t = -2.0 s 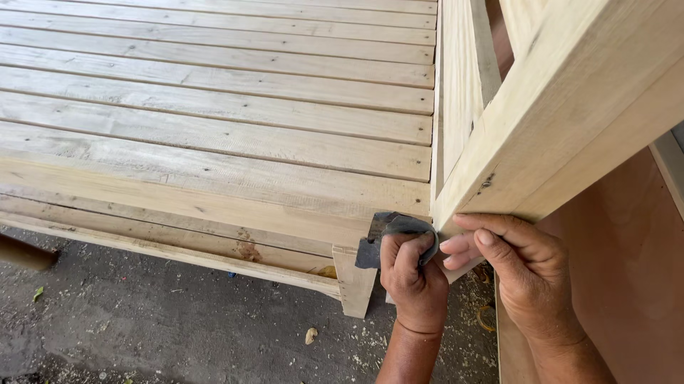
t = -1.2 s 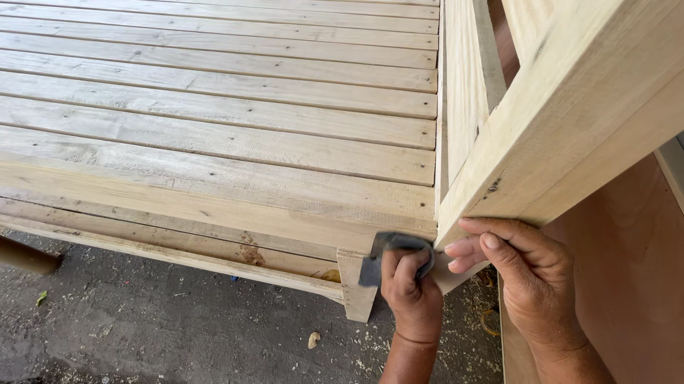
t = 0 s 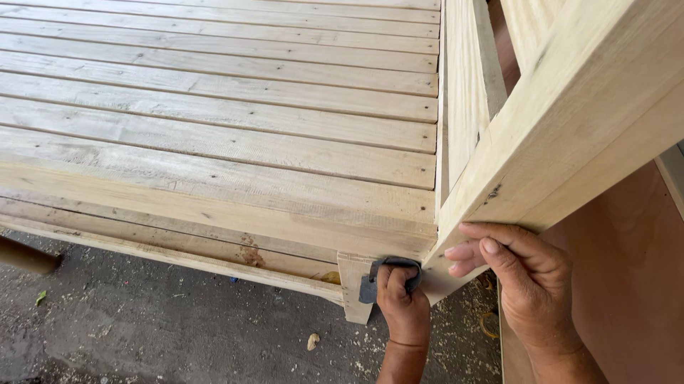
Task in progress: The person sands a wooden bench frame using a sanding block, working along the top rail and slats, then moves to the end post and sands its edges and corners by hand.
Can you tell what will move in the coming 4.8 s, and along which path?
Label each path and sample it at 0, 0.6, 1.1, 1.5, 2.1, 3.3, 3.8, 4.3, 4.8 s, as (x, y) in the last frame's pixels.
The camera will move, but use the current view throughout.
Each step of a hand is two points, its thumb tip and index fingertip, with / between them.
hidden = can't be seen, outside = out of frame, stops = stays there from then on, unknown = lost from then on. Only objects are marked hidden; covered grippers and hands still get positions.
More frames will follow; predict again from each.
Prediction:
dark gray folded sandpaper: (387, 269) (389, 264) (414, 233) (418, 244) (445, 56) (501, 76) (511, 57) (504, 38) (493, 13)
left hand: (408, 278)/(411, 271) (412, 272)/(415, 268) (438, 241)/(437, 213) (439, 240)/(443, 209) (451, 64)/(473, 94) (489, 89)/(511, 77) (519, 60)/(515, 45) (506, 45)/(501, 35) (499, 19)/(495, 9)
right hand: (487, 241)/(466, 228) (469, 258)/(452, 246) (503, 264)/(483, 243) (553, 187)/(526, 170) (482, 113)/(464, 89) outside (486, 74)/(517, 27) (506, 115)/(555, 111) (500, 72)/(537, 87)

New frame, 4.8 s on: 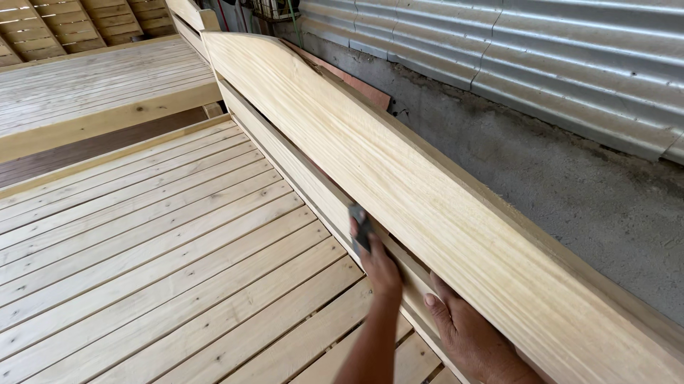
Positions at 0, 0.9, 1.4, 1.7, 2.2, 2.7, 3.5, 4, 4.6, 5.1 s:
dark gray folded sandpaper: (360, 226) (338, 221) (338, 221) (346, 229) (321, 192) (360, 241) (385, 270) (413, 314) (418, 334) (432, 345)
left hand: (373, 235)/(354, 218) (346, 223)/(349, 224) (346, 223)/(346, 220) (356, 234)/(347, 223) (328, 197)/(321, 181) (370, 249)/(358, 229) (396, 276)/(382, 260) (410, 314)/(433, 305) (411, 325)/(435, 316) (419, 328)/(451, 311)
right hand: (428, 296)/(439, 275) (425, 306)/(439, 282) (424, 308)/(439, 280) (428, 315)/(446, 285) (427, 317)/(437, 282) (443, 324)/(451, 287) (443, 317)/(449, 281) (435, 306)/(425, 275) (471, 330)/(458, 301) (465, 325)/(456, 299)

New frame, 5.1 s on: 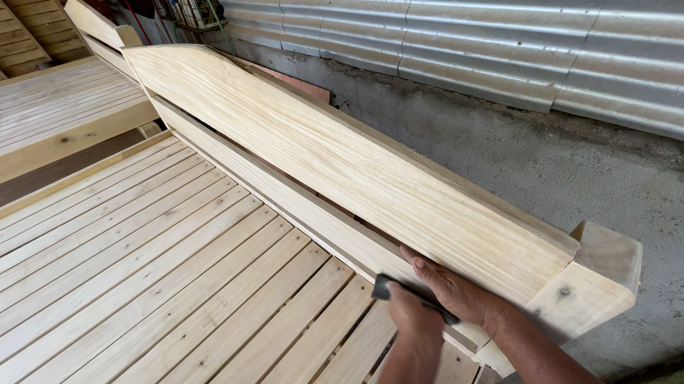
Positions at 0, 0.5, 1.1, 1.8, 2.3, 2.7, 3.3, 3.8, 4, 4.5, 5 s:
dark gray folded sandpaper: (400, 292) (380, 263) (330, 235) (328, 235) (273, 197) (269, 186) (261, 178) (279, 190) (245, 165) (273, 188) (275, 202)
left hand: (386, 281)/(410, 262) (393, 274)/(377, 264) (346, 241)/(344, 236) (339, 237)/(323, 226) (280, 194)/(268, 189) (279, 190)/(268, 177) (271, 182)/(256, 169) (291, 191)/(283, 175) (252, 164)/(238, 154) (280, 193)/(276, 181) (272, 195)/(275, 194)
right hand: (417, 262)/(411, 249) (423, 261)/(412, 255) (416, 269)/(415, 254) (373, 265)/(385, 240) (349, 245)/(356, 213) (341, 237)/(343, 212) (345, 240)/(339, 212) (335, 230)/(325, 204) (344, 236)/(334, 209) (357, 245)/(346, 214) (345, 241)/(337, 210)

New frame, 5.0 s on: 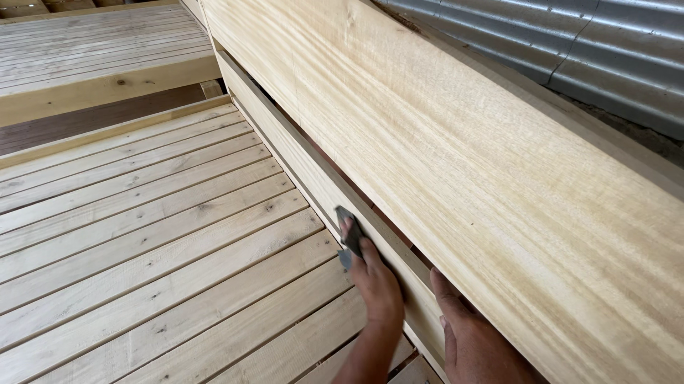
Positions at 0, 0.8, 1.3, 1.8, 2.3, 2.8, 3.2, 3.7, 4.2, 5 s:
dark gray folded sandpaper: (349, 234) (322, 214) (370, 277) (288, 210) (339, 216) (334, 213) (343, 216) (348, 227) (346, 224) (320, 193)
left hand: (350, 226)/(349, 218) (328, 213)/(344, 220) (383, 280)/(375, 258) (311, 199)/(308, 199) (379, 242)/(344, 212) (352, 257)/(340, 224) (382, 236)/(341, 213) (377, 276)/(356, 229) (380, 244)/(354, 216) (335, 199)/(318, 180)
right hand: (442, 325)/(437, 271) (438, 324)/(438, 271) (438, 320)/(437, 270) (435, 322)/(436, 273) (437, 321)/(438, 270) (434, 320)/(435, 269) (436, 323)/(438, 274) (429, 320)/(438, 264) (430, 322)/(441, 271) (446, 318)/(444, 271)

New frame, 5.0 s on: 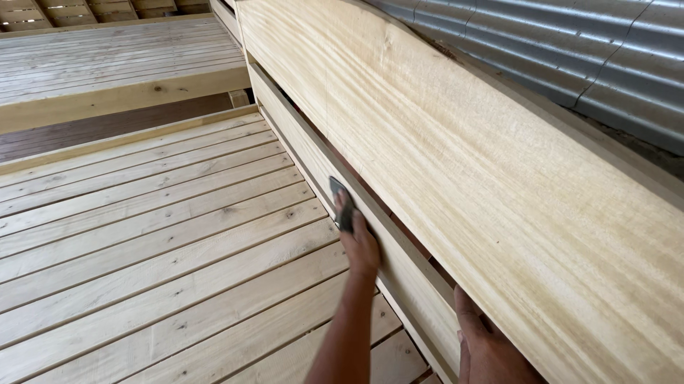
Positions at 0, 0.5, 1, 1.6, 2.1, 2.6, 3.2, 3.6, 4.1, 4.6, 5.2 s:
dark gray folded sandpaper: (342, 204) (341, 197) (345, 205) (362, 241) (372, 263) (327, 199) (394, 293) (425, 335) (339, 252) (363, 293) (344, 274)
left hand: (356, 211)/(341, 191) (352, 204)/(342, 186) (353, 213)/(345, 195) (374, 250)/(360, 233) (387, 268)/(370, 251) (329, 192)/(339, 199) (411, 291)/(391, 268) (424, 315)/(405, 286) (337, 253)/(328, 239) (401, 318)/(393, 286) (389, 293)/(377, 257)
right hand: (463, 338)/(463, 289) (461, 329)/(464, 288) (463, 333)/(463, 292) (467, 334)/(464, 291) (461, 328)/(461, 287) (453, 326)/(457, 287) (468, 346)/(470, 292) (483, 356)/(478, 313) (474, 359)/(472, 310) (471, 374)/(473, 322) (482, 368)/(487, 316)

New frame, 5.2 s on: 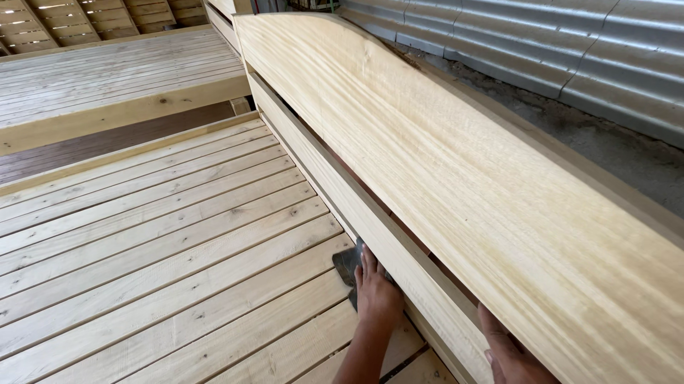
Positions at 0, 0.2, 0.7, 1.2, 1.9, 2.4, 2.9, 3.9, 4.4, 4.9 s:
dark gray folded sandpaper: (351, 267) (329, 236) (322, 227) (338, 246) (357, 277) (369, 291) (395, 319) (398, 338) outside outside
left hand: (393, 282)/(381, 249) (362, 245)/(357, 216) (358, 237)/(352, 213) (373, 253)/(367, 227) (403, 287)/(389, 272) (423, 306)/(404, 273) (442, 340)/(428, 303) (444, 359)/(433, 322) outside/(466, 370) outside/(472, 383)
right hand: (482, 346)/(485, 296) (484, 341)/(488, 292) (483, 331)/(485, 287) (485, 328)/(485, 283) (477, 338)/(483, 293) outside/(553, 349) outside/(557, 370) outside/(542, 352) outside/(539, 362) outside/(538, 363)

